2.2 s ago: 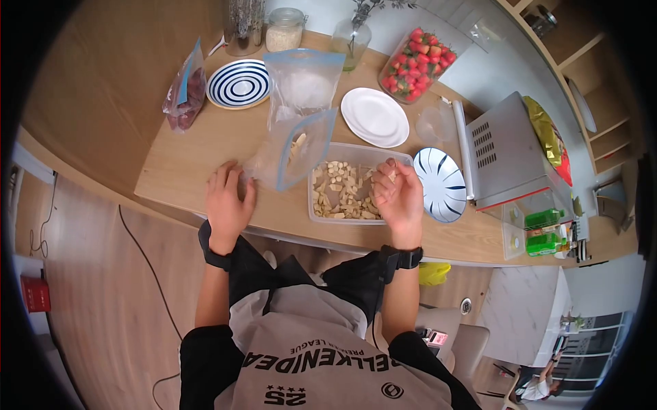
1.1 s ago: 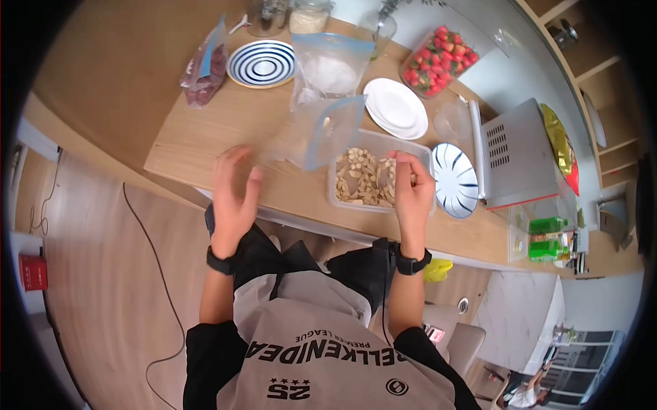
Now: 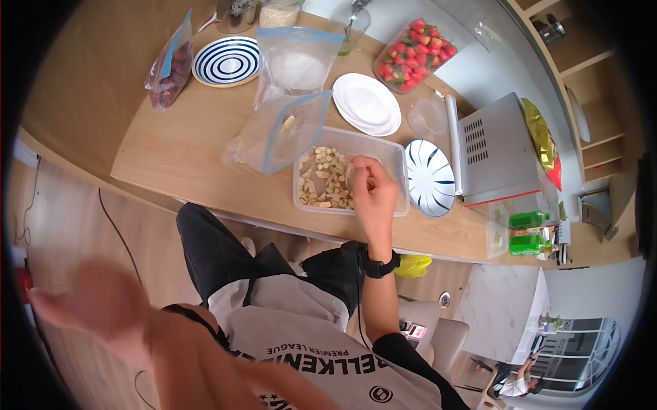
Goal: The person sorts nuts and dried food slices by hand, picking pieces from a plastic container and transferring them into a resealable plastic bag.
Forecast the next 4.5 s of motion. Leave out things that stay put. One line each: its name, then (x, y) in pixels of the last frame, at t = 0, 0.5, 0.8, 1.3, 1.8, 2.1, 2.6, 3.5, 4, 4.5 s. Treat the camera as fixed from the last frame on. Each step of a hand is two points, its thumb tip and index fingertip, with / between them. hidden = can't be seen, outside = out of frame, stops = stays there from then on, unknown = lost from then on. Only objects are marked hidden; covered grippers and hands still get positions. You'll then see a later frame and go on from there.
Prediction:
left hand: (68, 293)/(97, 226) (198, 158)/(200, 155) (220, 159)/(218, 156) stops
right hand: (357, 164)/(351, 162) (391, 166)/(385, 148) (389, 157)/(388, 141) (393, 160)/(373, 154) (384, 160)/(379, 144) (392, 157)/(382, 149) (427, 162)/(421, 140) (380, 158)/(367, 141) (432, 154)/(409, 161) (379, 155)/(363, 134)

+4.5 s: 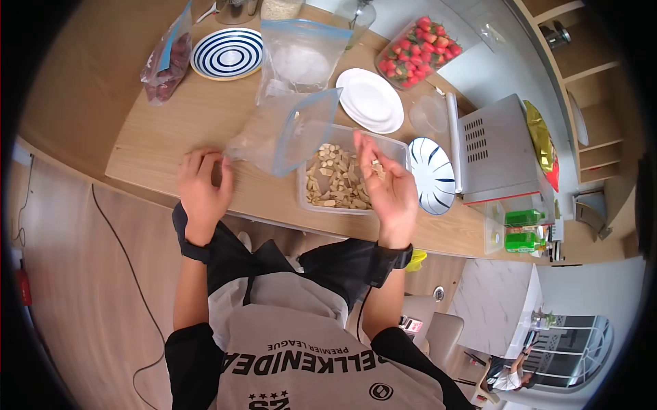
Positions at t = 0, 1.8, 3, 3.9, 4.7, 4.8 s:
right hand: (387, 154)/(369, 133) (388, 158)/(370, 142) (472, 198)/(442, 203) (374, 152)/(359, 135) (390, 147)/(364, 119) (384, 155)/(360, 128)

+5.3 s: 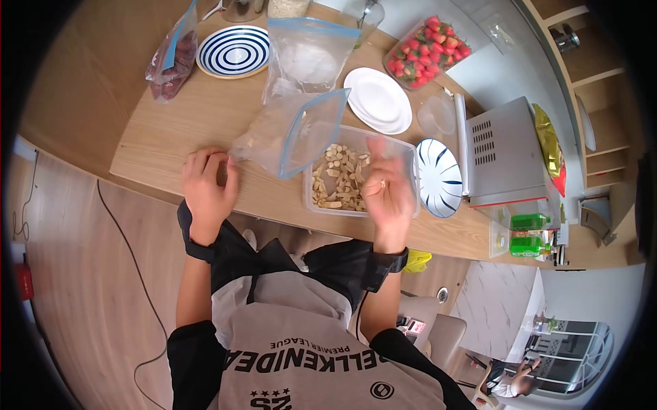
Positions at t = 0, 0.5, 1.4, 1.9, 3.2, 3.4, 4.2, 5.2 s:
handful of pale dried food slices: (383, 183) (381, 178) (376, 167) hidden hidden hidden (336, 182) (350, 171)
right hand: (385, 158)/(372, 136) (470, 177)/(479, 143) (388, 161)/(389, 126) (384, 127)/(396, 89) (326, 180)/(317, 167) (316, 195)/(311, 186) (337, 167)/(327, 177) (353, 165)/(345, 148)

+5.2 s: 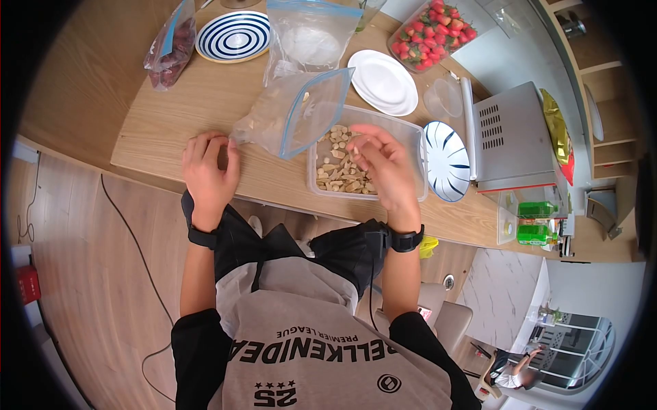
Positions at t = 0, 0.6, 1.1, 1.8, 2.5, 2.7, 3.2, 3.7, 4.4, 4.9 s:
handful of pale dried food slices: (355, 152) (376, 154) (393, 157) (393, 156) (384, 151) (382, 150) (376, 147) (384, 157) (371, 148) (379, 157)
right hand: (358, 145)/(350, 128) (400, 134)/(391, 118) (397, 136)/(375, 117) (397, 133)/(378, 123) (384, 117)/(383, 139) (361, 107)/(359, 131) (377, 127)/(358, 111) (390, 128)/(368, 113) (373, 133)/(359, 112) (387, 143)/(365, 115)

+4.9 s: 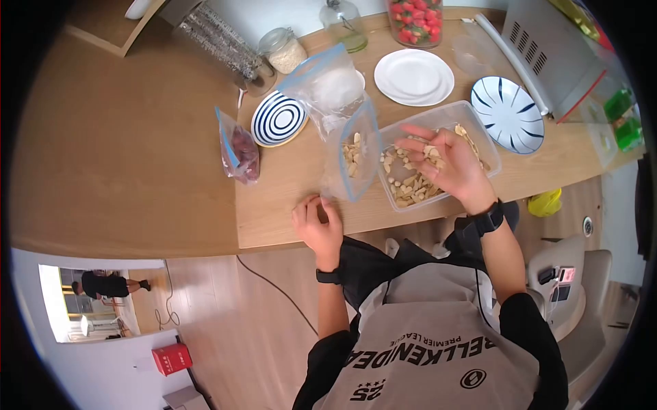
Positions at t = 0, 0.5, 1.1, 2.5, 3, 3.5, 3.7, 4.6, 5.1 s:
handful of pale dried food slices: (433, 156) (431, 155) (434, 153) (443, 156) (443, 163) hidden hidden (443, 149) (445, 149)
right hand: (432, 140)/(403, 127) (420, 143)/(402, 123) (422, 129)/(402, 129) (434, 122)/(444, 139) (430, 119)/(427, 135) (591, 197)/(570, 196) (405, 157)/(408, 162) (437, 127)/(417, 123) (439, 126)/(418, 122)

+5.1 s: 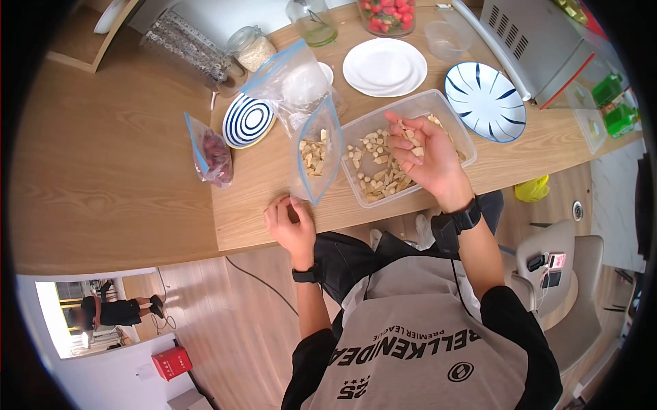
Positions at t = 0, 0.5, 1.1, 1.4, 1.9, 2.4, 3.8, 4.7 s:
handful of pale dried food slices: (414, 142) (415, 148) (407, 151) (403, 152) (398, 154) (397, 153) (399, 154) hidden
right hand: (405, 118)/(383, 116) (403, 118)/(384, 115) (432, 103)/(433, 127) (449, 180)/(445, 177) (394, 130)/(372, 123) (384, 131)/(369, 118) (387, 139)/(361, 120) (391, 120)/(363, 116)

